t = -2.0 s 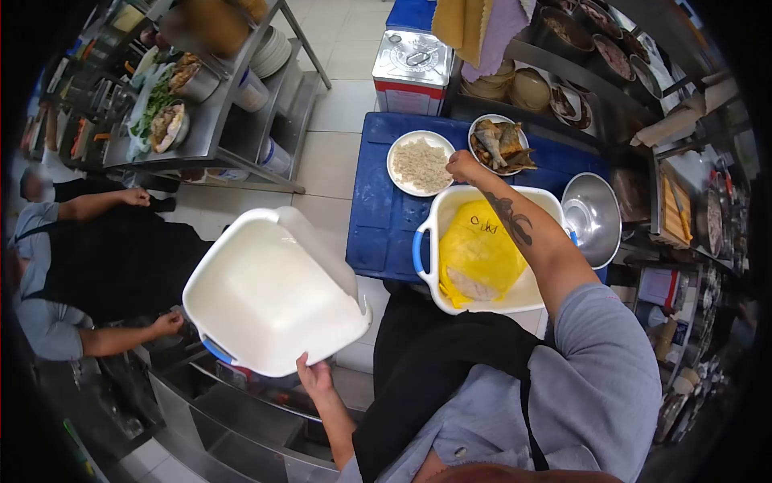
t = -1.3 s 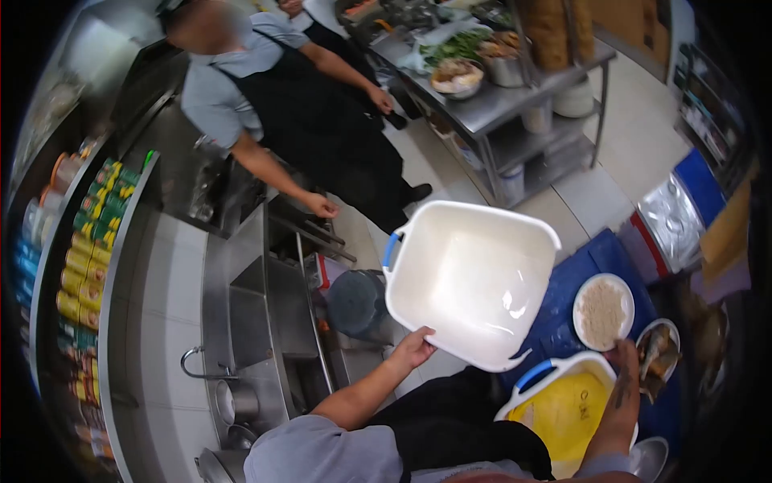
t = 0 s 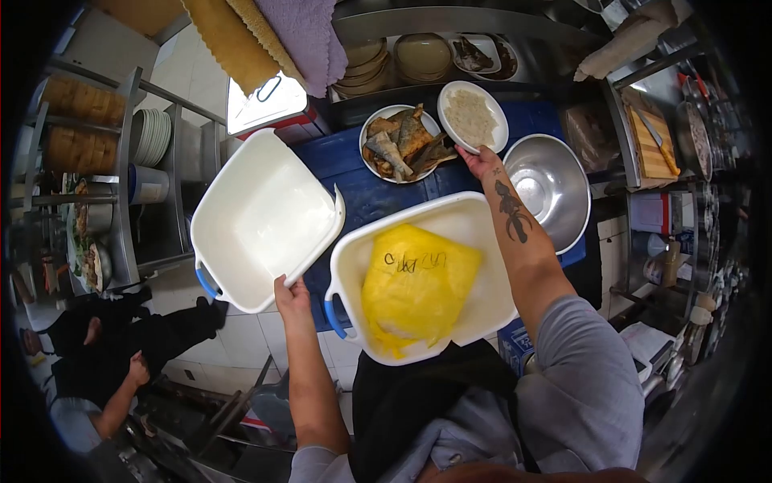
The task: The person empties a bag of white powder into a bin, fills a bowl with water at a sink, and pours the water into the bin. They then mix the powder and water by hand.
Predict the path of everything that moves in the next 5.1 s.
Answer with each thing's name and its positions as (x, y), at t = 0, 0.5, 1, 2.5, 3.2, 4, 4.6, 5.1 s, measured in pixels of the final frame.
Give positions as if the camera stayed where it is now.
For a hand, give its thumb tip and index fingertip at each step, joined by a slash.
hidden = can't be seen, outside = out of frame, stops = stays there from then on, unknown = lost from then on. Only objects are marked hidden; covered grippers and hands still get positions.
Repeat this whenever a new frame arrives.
white plate of pale shredded food: (472, 117) (486, 121) stops
yellow plastic bag with clear liner: (416, 290) (416, 290) (415, 288) (419, 275) (410, 278) (418, 277) (412, 275) (419, 284)
left hand: (282, 274)/(285, 269) (264, 298)/(269, 297) (278, 305)/(271, 306) (406, 310)/(402, 310) (349, 339)/(350, 332) (338, 288)/(343, 300) (374, 323)/(380, 319) (371, 304)/(383, 291)
right hand: (476, 144)/(471, 139) (480, 138)/(475, 139) (440, 314)/(442, 287) (424, 294)/(417, 283) (458, 275)/(454, 267) (480, 285)/(477, 275) (466, 272)/(462, 274) (467, 266)/(460, 273)

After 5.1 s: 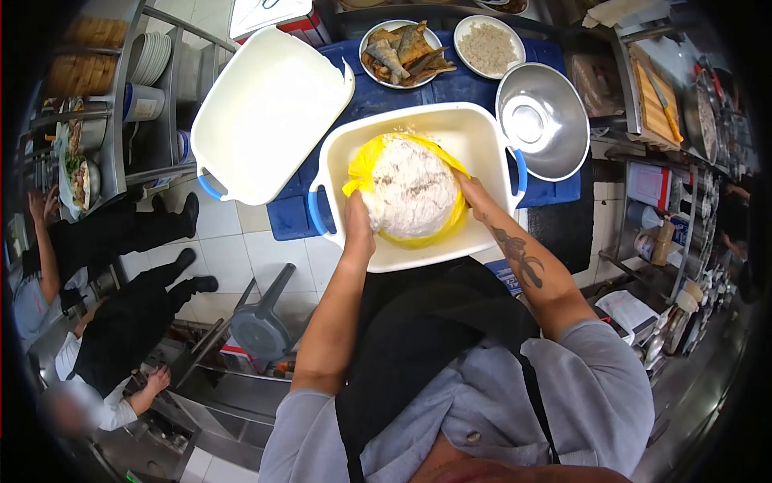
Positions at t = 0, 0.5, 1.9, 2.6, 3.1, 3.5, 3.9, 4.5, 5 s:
yellow plastic bag with clear liner: (408, 190) (419, 193) (410, 185) (419, 184) (440, 163) (449, 169) (419, 184) (408, 188) (440, 191)
left hand: (354, 188)/(368, 180) (365, 190)/(371, 195) (361, 212)/(361, 206) (350, 176)/(358, 168) (378, 154)/(386, 151) (411, 162)/(421, 155) (354, 171)/(364, 166) (365, 177)/(362, 170) (423, 151)/(441, 147)
right hand: (458, 166)/(450, 176) (466, 183)/(464, 205) (463, 184)/(451, 190) (486, 167)/(473, 172) (503, 167)/(494, 178) (509, 175)/(501, 186) (481, 179)/(476, 195) (452, 174)/(445, 179) (446, 159)/(449, 171)

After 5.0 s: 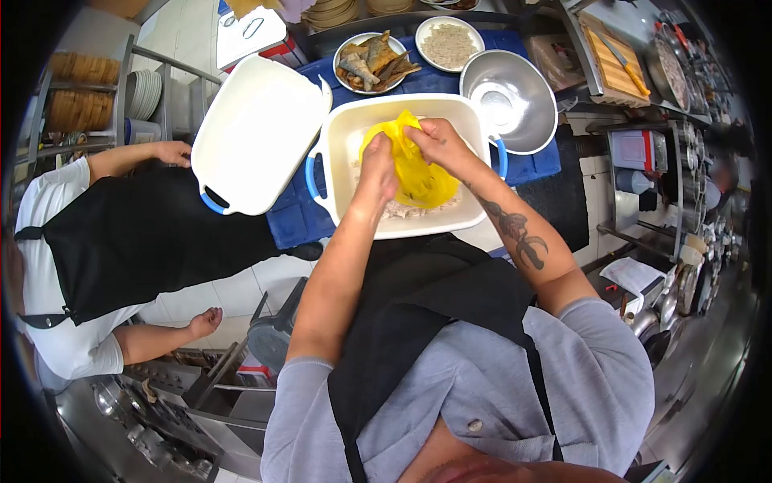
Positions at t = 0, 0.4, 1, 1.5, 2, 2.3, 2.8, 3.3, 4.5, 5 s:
yellow plastic bag with clear liner: (410, 163) (403, 158) (390, 161) (379, 158) (390, 158) (398, 153) (400, 139) (395, 152) (407, 162) (426, 169)
left hand: (390, 132)/(405, 128) (377, 140)/(373, 131) (358, 150)/(360, 142) (344, 135)/(354, 128) (370, 178)/(367, 165) (377, 152)/(380, 145) (374, 116)/(381, 110) (399, 161)/(403, 151) (415, 166)/(407, 152) (420, 160)/(422, 155)
right hand: (409, 134)/(415, 145) (439, 154)/(437, 148) (446, 148)/(448, 156) (453, 131)/(457, 146) (466, 141)/(467, 149) (442, 143)/(446, 159) (447, 112)/(442, 126) (430, 169)/(423, 159) (430, 174)/(418, 153) (439, 176)/(432, 151)

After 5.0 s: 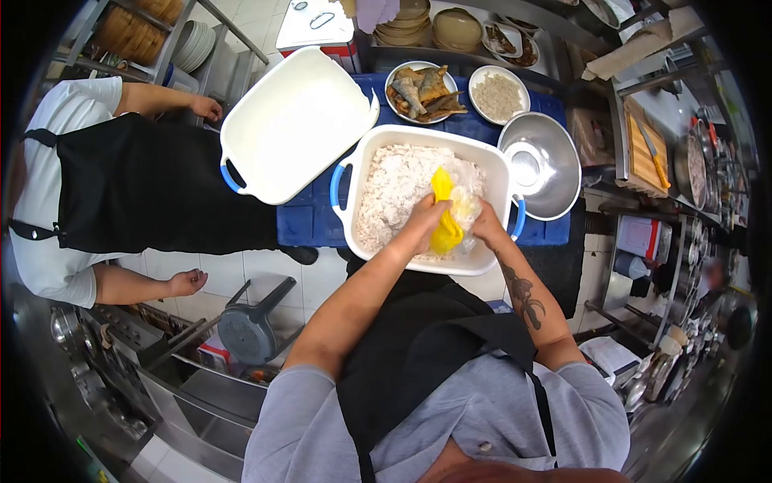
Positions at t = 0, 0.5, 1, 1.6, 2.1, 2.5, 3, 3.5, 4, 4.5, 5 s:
yellow plastic bag with clear liner: (451, 211) (498, 195) (481, 190) (504, 184) (521, 190) (498, 207) (489, 192) (490, 195) (492, 207) (458, 222) (475, 228)
left hand: (449, 202)/(451, 197) (411, 200)/(416, 200) (417, 195)/(418, 189) (410, 203)/(420, 211) (422, 201)/(448, 220) (434, 205)/(448, 204) (433, 226)/(447, 223) (433, 221)/(449, 221) (427, 221)/(441, 215) (462, 225)/(462, 208) (475, 224)/(473, 199)
right hand: (460, 221)/(460, 195) (502, 198)/(501, 185) (497, 194)/(493, 182) (527, 187)/(511, 175) (557, 196)/(535, 179) (517, 205)/(512, 191) (513, 190)/(498, 179) (512, 195)/(500, 187) (511, 211)/(508, 199) (467, 255)/(466, 226) (493, 215)/(480, 211)

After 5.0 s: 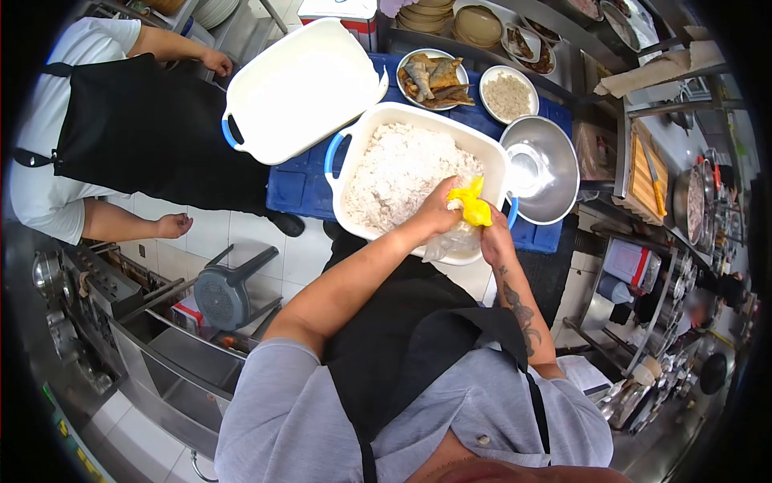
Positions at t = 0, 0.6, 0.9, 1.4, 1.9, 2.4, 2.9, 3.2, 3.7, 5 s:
yellow plastic bag with clear liner: (466, 214) (388, 218) (240, 262) (148, 305) (111, 321) (79, 292) (66, 258) (54, 230) (50, 175) hidden
left hand: (466, 208)/(467, 184) (392, 202)/(398, 188) (226, 250)/(238, 233) (140, 306)/(142, 296) (108, 327)/(106, 318) (76, 297)/(77, 289) (63, 262)/(64, 256) (51, 233)/(52, 227) (46, 175)/(48, 170) unknown
right hand: (485, 203)/(472, 198) (466, 189)/(451, 189) (335, 195)/(329, 204) (166, 249)/(176, 258) (98, 249)/(106, 254) (105, 206)/(111, 210) (74, 206)/(80, 198) (73, 200)/(78, 193) (82, 182)/(87, 177) (101, 247)/(106, 249)

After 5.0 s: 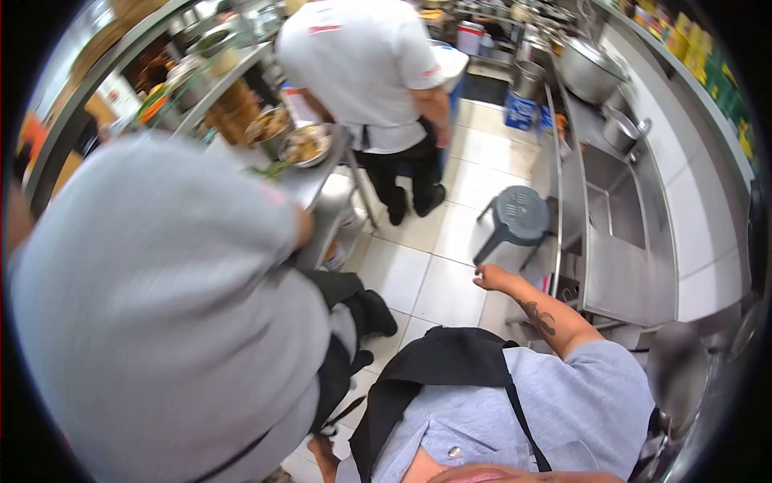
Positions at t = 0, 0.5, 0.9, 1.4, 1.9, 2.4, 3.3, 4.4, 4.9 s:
large steel mixing bowl: (425, 43) (425, 43) (425, 43) (425, 43) (425, 43) (425, 43) (435, 39) (466, 83) (532, 125)
left hand: (289, 344)/(301, 338) (480, 131)/(468, 131) (441, 113)/(436, 114) (431, 105)/(428, 108) (439, 105)/(437, 109) (443, 119)/(440, 122) (514, 95)/(516, 98) (584, 125)/(597, 134) (629, 155)/(635, 158)
right hand: (474, 282)/(476, 276) (463, 202)/(464, 199) (517, 231)/(523, 238) (526, 199)/(528, 204) (479, 71)/(478, 74) (474, 44)/(473, 47) (451, 49)/(449, 52) (471, 64)/(468, 71) (515, 93)/(515, 102)

